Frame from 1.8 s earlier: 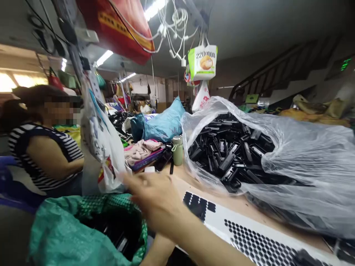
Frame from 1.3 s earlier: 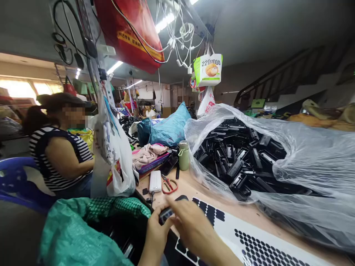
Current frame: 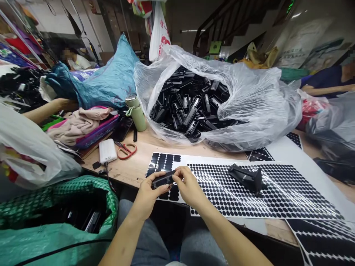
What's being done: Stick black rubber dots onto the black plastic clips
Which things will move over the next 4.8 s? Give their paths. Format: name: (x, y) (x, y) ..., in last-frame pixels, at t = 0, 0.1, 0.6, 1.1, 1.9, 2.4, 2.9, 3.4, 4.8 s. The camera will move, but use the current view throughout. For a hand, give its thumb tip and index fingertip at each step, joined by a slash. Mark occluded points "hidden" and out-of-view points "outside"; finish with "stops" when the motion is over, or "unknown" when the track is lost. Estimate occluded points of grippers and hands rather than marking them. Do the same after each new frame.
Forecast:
black plastic clip: hidden hidden hidden hidden (160, 138) (152, 171) (162, 184) (165, 189) (165, 186)
left hand: (169, 183)/(165, 173) (170, 185)/(166, 174) (170, 188)/(166, 177) (135, 166)/(131, 156) (164, 142)/(161, 139) (154, 179)/(152, 164) (160, 194)/(163, 176) (163, 199)/(167, 180) (164, 194)/(165, 179)
right hand: (175, 175)/(176, 179) (175, 175)/(175, 180) (173, 180)/(174, 181) (177, 184)/(179, 181) (180, 162)/(181, 161) (180, 161)/(180, 160) (177, 178)/(182, 181) (181, 182)/(185, 186) (185, 165)/(185, 169)

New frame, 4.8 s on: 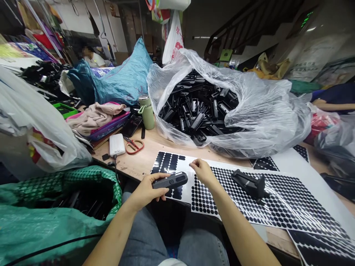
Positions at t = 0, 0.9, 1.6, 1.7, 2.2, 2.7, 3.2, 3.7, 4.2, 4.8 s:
black plastic clip: (170, 181) (135, 185) hidden hidden hidden hidden hidden hidden hidden hidden
black plastic clip: hidden hidden hidden hidden (178, 126) (169, 147) (165, 150) (177, 157) (180, 166) (185, 172)
black plastic clip: hidden hidden hidden hidden (181, 130) (170, 153) (166, 163) (180, 174) (189, 185) (193, 191)
black plastic clip: hidden hidden hidden hidden (188, 119) (178, 142) (180, 151) stops
left hand: (170, 188)/(171, 175) (136, 192)/(136, 179) (201, 125)/(197, 114) (198, 124)/(196, 114) (180, 137)/(175, 120) (169, 158)/(168, 142) (167, 154)/(165, 146) (178, 162)/(182, 151) (181, 179)/(191, 158) (185, 185)/(196, 164)
right hand: (190, 165)/(190, 168) (177, 180)/(181, 178) (207, 187)/(209, 190) (210, 185)/(212, 189) (187, 163)/(187, 162) (184, 158)/(187, 158) (184, 158)/(184, 159) (188, 153)/(188, 156) (189, 165)/(191, 171) (191, 171)/(192, 176)

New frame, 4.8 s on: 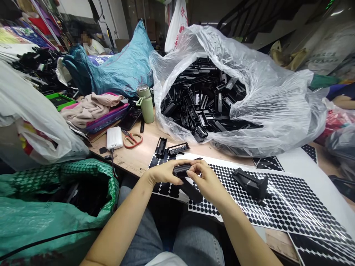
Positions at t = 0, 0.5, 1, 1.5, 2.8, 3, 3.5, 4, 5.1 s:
black plastic clip: (183, 171) (183, 172) (186, 167) (172, 158) (176, 150) (175, 150) (179, 148) (167, 147) (179, 154)
black plastic clip: (190, 191) (191, 192) (187, 190) (173, 181) (187, 170) (187, 169) (179, 156) (171, 153) (173, 168)
left hand: (182, 184)/(195, 163) (183, 186)/(196, 163) (180, 180)/(189, 159) (169, 171)/(175, 153) (175, 160)/(175, 145) (173, 160)/(173, 144) (169, 153)/(172, 149) (167, 152)/(165, 148) (180, 176)/(174, 162)
right hand: (189, 170)/(190, 176) (190, 172)/(190, 176) (195, 163)/(200, 162) (197, 164)/(196, 168) (192, 177)/(191, 172) (198, 177)/(195, 171) (191, 155)/(189, 156) (181, 184)/(180, 184) (182, 168)/(182, 174)

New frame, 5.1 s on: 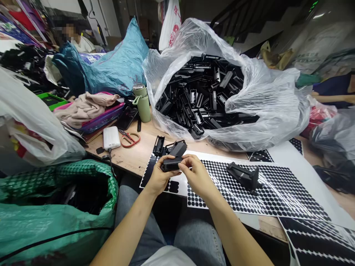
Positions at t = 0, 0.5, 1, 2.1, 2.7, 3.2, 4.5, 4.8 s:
black plastic clip: (177, 151) (181, 154) (182, 152) (172, 146) (175, 147) (179, 148) (170, 168) (165, 159)
left hand: (179, 171)/(173, 158) (183, 175)/(177, 161) (186, 173)/(179, 160) (173, 164)/(166, 154) (178, 166)/(171, 156) (178, 169)/(172, 157) (170, 172)/(173, 165) (167, 162)/(165, 162)
right hand: (181, 163)/(181, 169) (183, 165)/(183, 170) (184, 163)/(184, 168) (189, 154)/(188, 159) (185, 159)/(184, 164) (183, 157)/(194, 144) (166, 153)/(166, 153) (184, 152)/(184, 153)

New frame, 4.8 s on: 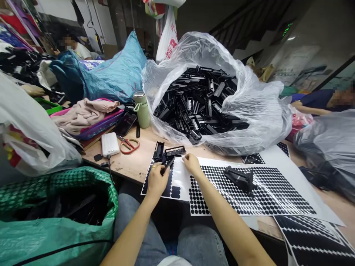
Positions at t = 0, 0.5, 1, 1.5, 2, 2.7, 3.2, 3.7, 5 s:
black plastic clip: (168, 165) (172, 169) (178, 170) (177, 173) (172, 173) (175, 174) (177, 175) (101, 191) hidden
black plastic clip: (159, 151) (159, 151) (159, 151) (159, 151) (159, 151) (159, 151) (159, 151) (159, 151) (172, 171)
left hand: (170, 168)/(167, 167) (166, 163)/(165, 162) (174, 167)/(172, 167) (174, 168)/(173, 169) (162, 169)/(165, 167) (170, 169)/(173, 166) (171, 169)/(174, 167) (115, 187)/(110, 175) (169, 167)/(170, 169)
right hand: (184, 158)/(184, 158) (191, 165)/(191, 166) (185, 166)/(185, 171) (185, 166)/(185, 168) (181, 154)/(180, 155) (181, 173)/(181, 178) (182, 174)/(182, 179) (176, 177)/(180, 175) (182, 182)/(181, 186)

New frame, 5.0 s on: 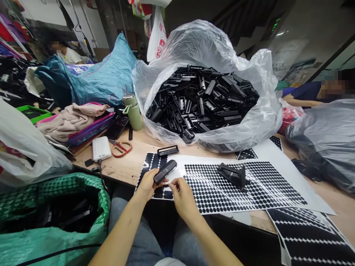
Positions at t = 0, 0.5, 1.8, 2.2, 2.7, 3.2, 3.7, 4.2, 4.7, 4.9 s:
black plastic clip: (165, 171) (175, 176) (166, 181) (165, 176) (164, 176) (163, 179) hidden hidden hidden hidden
black plastic clip: (168, 151) (168, 151) (168, 151) (168, 151) (168, 151) (168, 151) (168, 151) (166, 154) (164, 171) (163, 171)
left hand: (161, 169)/(161, 170) (171, 170)/(174, 174) (161, 175)/(166, 180) (159, 171)/(164, 174) (160, 170)/(165, 174) (159, 172)/(163, 178) (110, 177)/(107, 170) (164, 158)/(165, 159) (161, 169)/(161, 171) (160, 169)/(161, 170)
right hand: (173, 183)/(171, 186) (178, 174)/(178, 180) (188, 164)/(187, 163) (187, 164)/(186, 165) (173, 170)/(173, 174) (169, 173)/(171, 175) (169, 184)/(172, 182) (172, 194)/(174, 196) (172, 192)/(170, 197) (171, 191)/(172, 192)

